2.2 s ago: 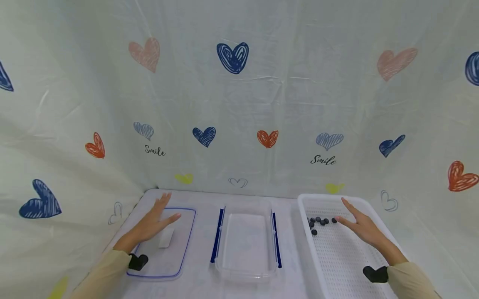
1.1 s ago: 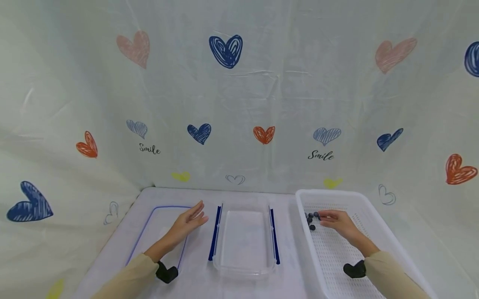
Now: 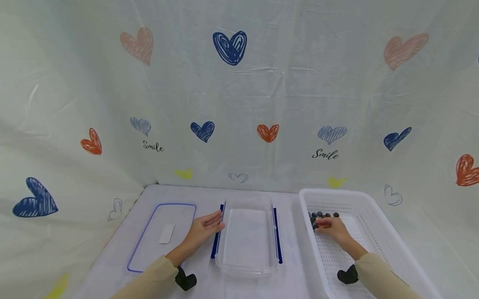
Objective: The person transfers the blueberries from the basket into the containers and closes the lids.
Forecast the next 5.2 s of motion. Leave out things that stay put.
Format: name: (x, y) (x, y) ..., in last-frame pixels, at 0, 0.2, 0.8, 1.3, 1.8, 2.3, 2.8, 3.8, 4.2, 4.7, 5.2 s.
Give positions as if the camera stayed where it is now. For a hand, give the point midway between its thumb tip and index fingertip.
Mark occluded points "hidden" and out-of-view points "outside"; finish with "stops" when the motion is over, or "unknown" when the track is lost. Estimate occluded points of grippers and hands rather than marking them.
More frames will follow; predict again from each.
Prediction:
dark blueberry: (315, 226) (315, 226) (315, 225) (317, 217) (320, 214) (319, 205) (309, 203) (278, 206) (264, 213) (256, 219) (222, 259)
right hand: (315, 229) (315, 229) (316, 227) (318, 221) (322, 214) (320, 207) (310, 204) (280, 205) (267, 212) (258, 219) (261, 215)

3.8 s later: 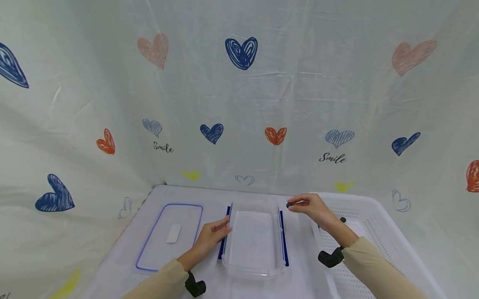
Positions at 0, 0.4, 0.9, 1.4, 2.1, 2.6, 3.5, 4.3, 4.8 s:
dark blueberry: (288, 205) (275, 211) (267, 217) (234, 255) stops
right hand: (287, 207) (274, 214) (265, 220) (269, 216) (292, 204) (309, 205) (318, 222) (317, 232) (319, 235)

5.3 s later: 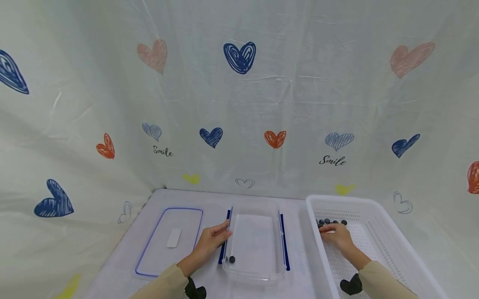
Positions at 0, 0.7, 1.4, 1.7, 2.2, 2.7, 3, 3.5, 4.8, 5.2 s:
dark blueberry: (320, 231) (320, 224) (326, 214) (324, 210) (316, 206) (304, 203) (295, 203) (279, 207) (261, 222) (241, 222)
right hand: (320, 237) (323, 228) (328, 213) (326, 209) (319, 206) (305, 203) (296, 203) (282, 207) (264, 221) (265, 220)

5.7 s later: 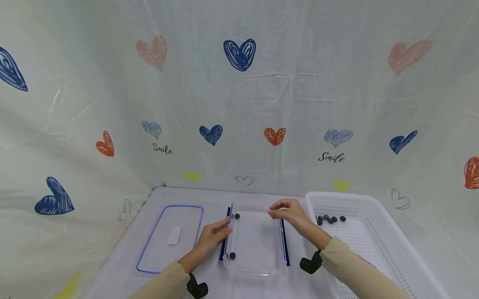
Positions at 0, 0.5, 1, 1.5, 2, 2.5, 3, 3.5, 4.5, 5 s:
right hand: (268, 212) (276, 208) (292, 204) (306, 203) (317, 208) (322, 213) (323, 220) (322, 222) stops

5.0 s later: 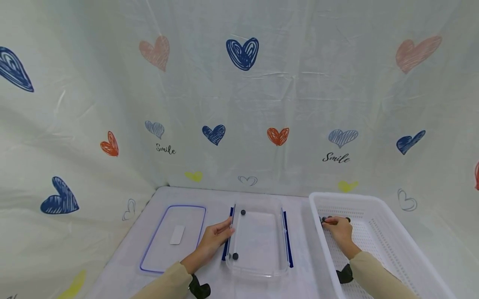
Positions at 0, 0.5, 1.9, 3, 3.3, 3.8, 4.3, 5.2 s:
dark blueberry: (324, 223) (325, 221) (330, 213) (322, 208) (311, 207) (297, 207) (282, 210) (274, 256)
right hand: (325, 226) (326, 226) (332, 214) (324, 207) (312, 207) (297, 207) (282, 211) (277, 214)

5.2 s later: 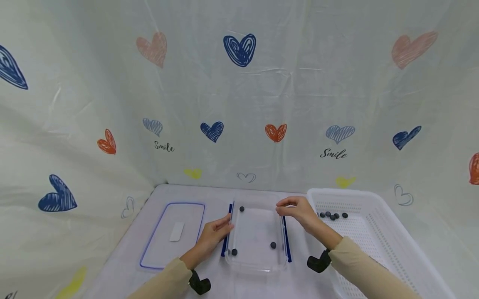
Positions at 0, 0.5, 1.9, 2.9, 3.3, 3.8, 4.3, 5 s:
right hand: (275, 210) (291, 201) (319, 212) (320, 222) (319, 224) (320, 224) (319, 223) (320, 217)

